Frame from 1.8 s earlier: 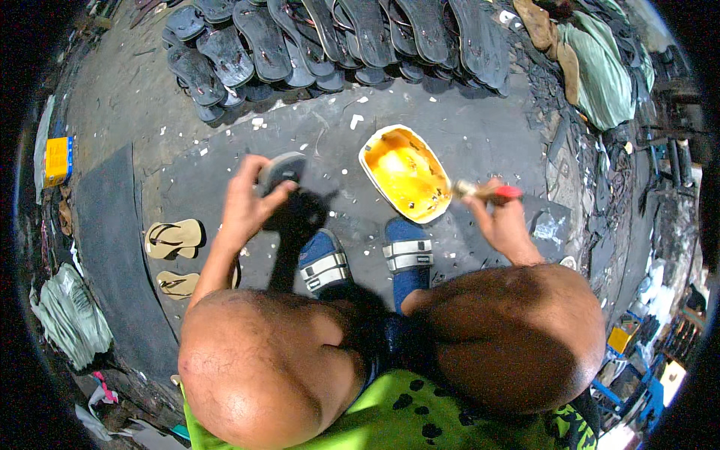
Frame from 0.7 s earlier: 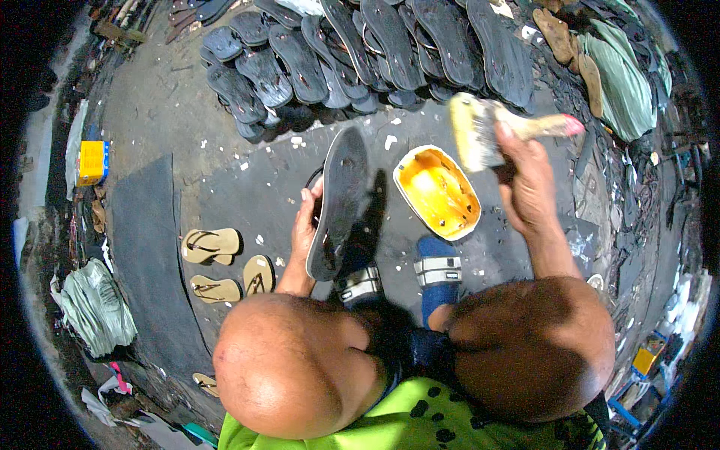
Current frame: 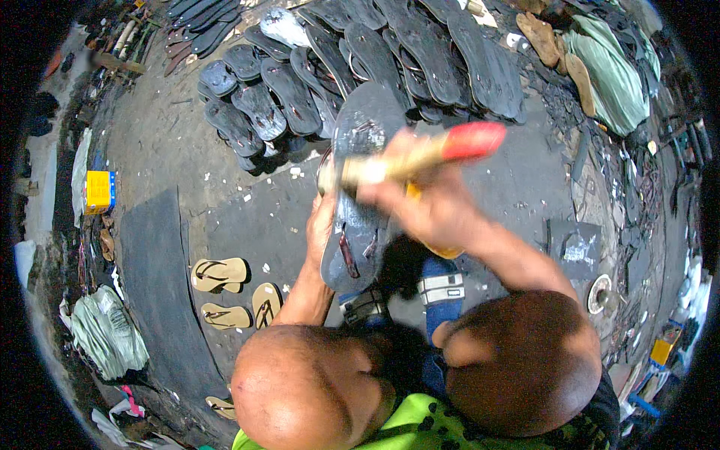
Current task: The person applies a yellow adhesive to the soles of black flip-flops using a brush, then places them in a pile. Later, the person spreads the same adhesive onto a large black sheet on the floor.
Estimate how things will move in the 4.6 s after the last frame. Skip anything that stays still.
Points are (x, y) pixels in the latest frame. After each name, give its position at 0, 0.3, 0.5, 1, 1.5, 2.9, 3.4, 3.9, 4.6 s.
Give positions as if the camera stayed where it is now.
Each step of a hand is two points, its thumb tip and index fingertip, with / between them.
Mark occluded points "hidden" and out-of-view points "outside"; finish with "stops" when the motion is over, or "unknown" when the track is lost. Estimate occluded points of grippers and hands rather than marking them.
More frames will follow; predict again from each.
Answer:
wooden brush with red tip: (405, 160) (486, 98) (460, 95) (426, 77) (434, 23) (397, 264) (462, 178) (501, 171) (465, 193)
black-soled flip-flop: (362, 186) (366, 181) (359, 180) (341, 175) (351, 162) (295, 146) (275, 123) (292, 84) (292, 84)
tan flip-flop with black sole: (222, 269) (222, 269) (222, 269) (222, 269) (222, 269) (222, 269) (222, 269) (222, 269) (241, 262)
tan flip-flop with black sole: (214, 282) (214, 282) (214, 282) (214, 282) (214, 282) (214, 282) (214, 282) (214, 282) (200, 253)
left hand: (326, 186)/(348, 164) (326, 177)/(350, 152) (318, 186)/(342, 165) (294, 174)/(319, 143) (300, 154)/(324, 119) (259, 138)/(290, 112) (254, 117)/(271, 109) (263, 147)/(268, 143) (232, 270)/(225, 257)
right hand: (371, 193)/(365, 173) (449, 98)/(440, 94) (422, 105)/(424, 97) (385, 104)/(377, 86) (386, 66)/(378, 54) (370, 260)/(360, 250) (433, 185)/(431, 171) (481, 173)/(483, 162) (452, 204)/(459, 181)

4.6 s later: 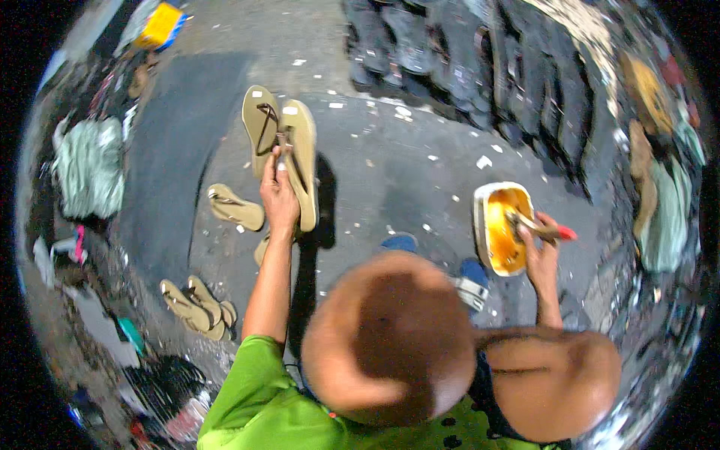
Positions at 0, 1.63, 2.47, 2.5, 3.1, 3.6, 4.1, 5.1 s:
wooden brush with red tip: (538, 228) (570, 212) (602, 226) (586, 239) (511, 261) (552, 279) (559, 221) (569, 233)
tan flip-flop with black sole: (299, 163) (538, 173) (560, 176) (564, 173) (524, 133) (546, 131) (538, 160) (505, 106)
tan flip-flop with black sole: (261, 129) (415, 157) stops
left hand: (281, 165)/(278, 149) (487, 152)/(512, 157) (490, 151)/(526, 164) (496, 149)/(534, 162) (467, 115)/(503, 119) (502, 101)/(536, 112) (506, 138)/(521, 124) (478, 96)/(504, 87)
right hand: (525, 231)/(538, 216) (543, 209)/(552, 193) (582, 212)/(586, 209) (558, 225)/(568, 223) (489, 245)/(486, 231) (529, 242)/(543, 234) (523, 212)/(532, 195) (529, 261)/(539, 235)

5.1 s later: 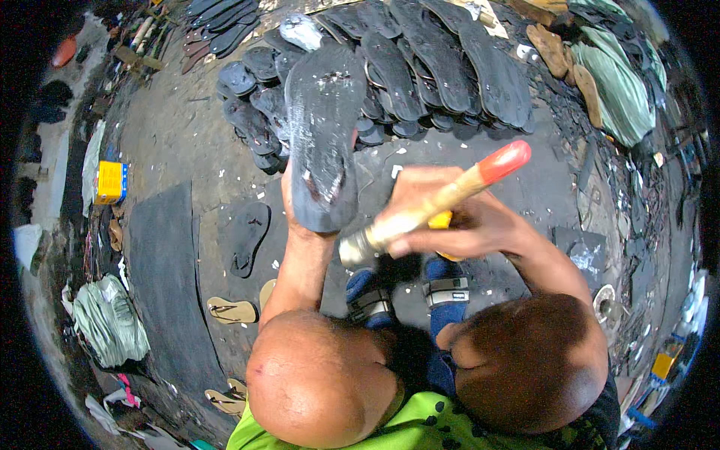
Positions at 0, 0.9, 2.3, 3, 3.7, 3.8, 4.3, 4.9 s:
wooden brush with red tip: (433, 205) (528, 152) (454, 199) (498, 245) (491, 101) (473, 83) (494, 60) (485, 97)
tan flip-flop with black sole: (324, 137) (250, 72) (229, 78) stops
tan flip-flop with black sole: (249, 237) hidden (257, 228) (339, 230) (361, 158) (370, 166) (372, 172) (354, 151)
left hand: (302, 144)/(323, 119) (237, 76)/(254, 62) (251, 248)/(233, 247) (355, 253)/(344, 233) (327, 156)/(357, 133) (338, 159)/(363, 133) (330, 169)/(357, 148) (310, 167)/(344, 146)
right hand: (402, 255)/(391, 229) (511, 149)/(504, 148) (443, 208)/(456, 182) (486, 271)/(503, 255) (469, 95)/(451, 93) (439, 86)/(435, 82) (454, 56)/(450, 55) (442, 103)/(453, 97)

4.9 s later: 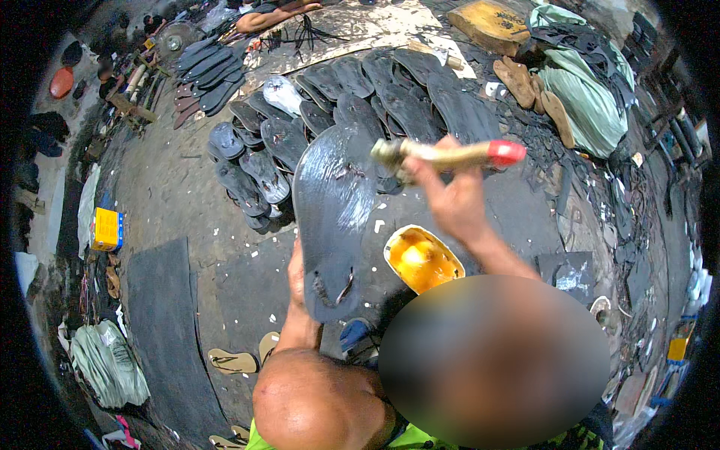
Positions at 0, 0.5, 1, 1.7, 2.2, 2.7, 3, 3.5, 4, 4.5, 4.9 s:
wooden brush with red tip: (444, 156) (356, 312) (415, 205) (403, 131) (398, 212) (453, 212) (481, 209) (498, 203) (485, 219) (447, 237) (451, 260)
tan flip-flop with black sole: (334, 219) (269, 225) (315, 219) (345, 238) (304, 221) (266, 279) (287, 296) (191, 141) (207, 139) (225, 138) (225, 138)
tan flip-flop with black sole: (233, 361) (233, 361) (233, 361) (233, 361) (233, 361) (233, 361) (233, 361) (233, 361) (233, 361) (201, 299) (337, 306)
left hand: (299, 233)/(328, 212) (269, 219)/(293, 204) (309, 191)/(334, 179) (334, 218)/(352, 192) (295, 226)/(314, 204) (262, 271)/(282, 251) (310, 336)/(311, 330) (216, 148)/(215, 146) (232, 299)/(220, 302) (233, 316)/(209, 313) (353, 328)/(326, 310)
right hand: (406, 168)/(416, 161) (366, 314)/(353, 314) (374, 214)/(370, 207) (361, 163)/(362, 146) (372, 221)/(354, 213) (421, 224)/(424, 213) (463, 212)/(463, 210) (483, 199)/(481, 203) (470, 220)/(473, 214) (441, 247)/(451, 225) (439, 272)/(448, 259)

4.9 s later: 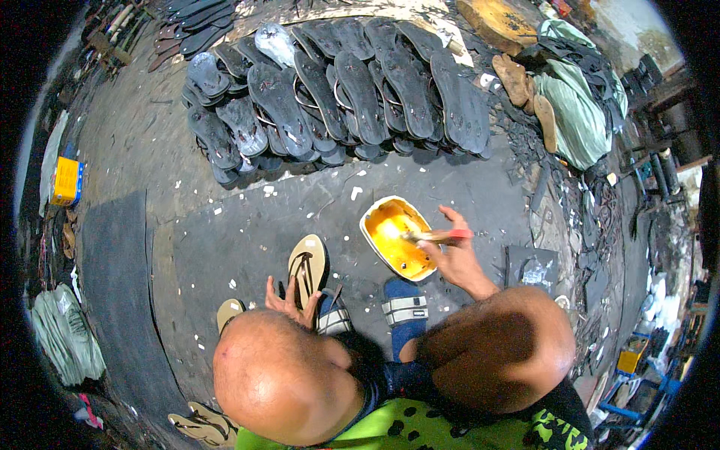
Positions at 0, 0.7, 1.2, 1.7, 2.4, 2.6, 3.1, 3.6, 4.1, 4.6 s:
wooden brush with red tip: (434, 236) (465, 264) (457, 123) (439, 118) (458, 157) (504, 100) (466, 152) (388, 190) (383, 256) (488, 97)
tan flip-flop with black sole: (305, 273) (298, 254) (367, 211) (363, 212) (337, 183) (351, 183) (332, 157) (334, 152) (333, 142) (346, 180)
left hand: (321, 298)/(294, 277) (290, 240)/(316, 230) (332, 185)/(350, 166) (332, 186)/(344, 168) (285, 180)/(311, 163) (290, 184)/(316, 158) (278, 147)/(319, 130) (296, 129)/(339, 116) (293, 136)/(323, 116) (307, 179)/(322, 149)
right hand: (422, 247)/(430, 235) (454, 273)/(454, 263) (414, 133)/(408, 121) (413, 128)/(405, 117) (420, 159)/(430, 157) (445, 98)/(448, 81) (416, 151)/(423, 162) (353, 194)/(343, 176) (353, 253)/(341, 237) (437, 95)/(432, 86)

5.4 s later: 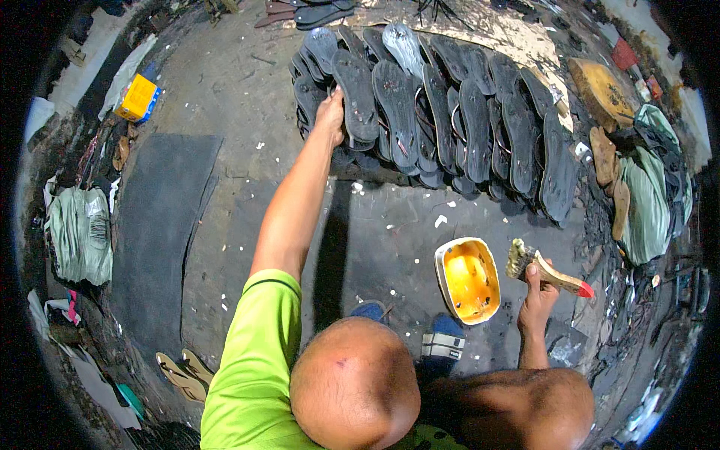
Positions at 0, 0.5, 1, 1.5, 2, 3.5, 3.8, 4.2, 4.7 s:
wooden brush with red tip: (547, 272) (544, 268) (480, 277) (513, 320) (563, 271) (544, 276) (599, 176) (556, 287) (485, 300)
tan flip-flop with black sole: (292, 306) (292, 306) (378, 282) (393, 275) (445, 255) (549, 249) (537, 256) (498, 195) (487, 194)
left hand: (339, 86)/(350, 90) (268, 268)/(241, 239) (353, 304)/(345, 286) (368, 290)/(372, 271) (383, 220)/(405, 211) (420, 215)/(442, 190) (415, 203)/(445, 188) (391, 159)/(438, 157) (426, 158)/(453, 148)
right hand: (531, 267)/(531, 259) (530, 267)/(535, 255) (470, 282)/(494, 259) (502, 324)/(507, 322) (555, 271)/(543, 259) (508, 270)/(515, 256) (560, 184)/(566, 162) (490, 280)/(493, 271) (464, 296)/(470, 280)

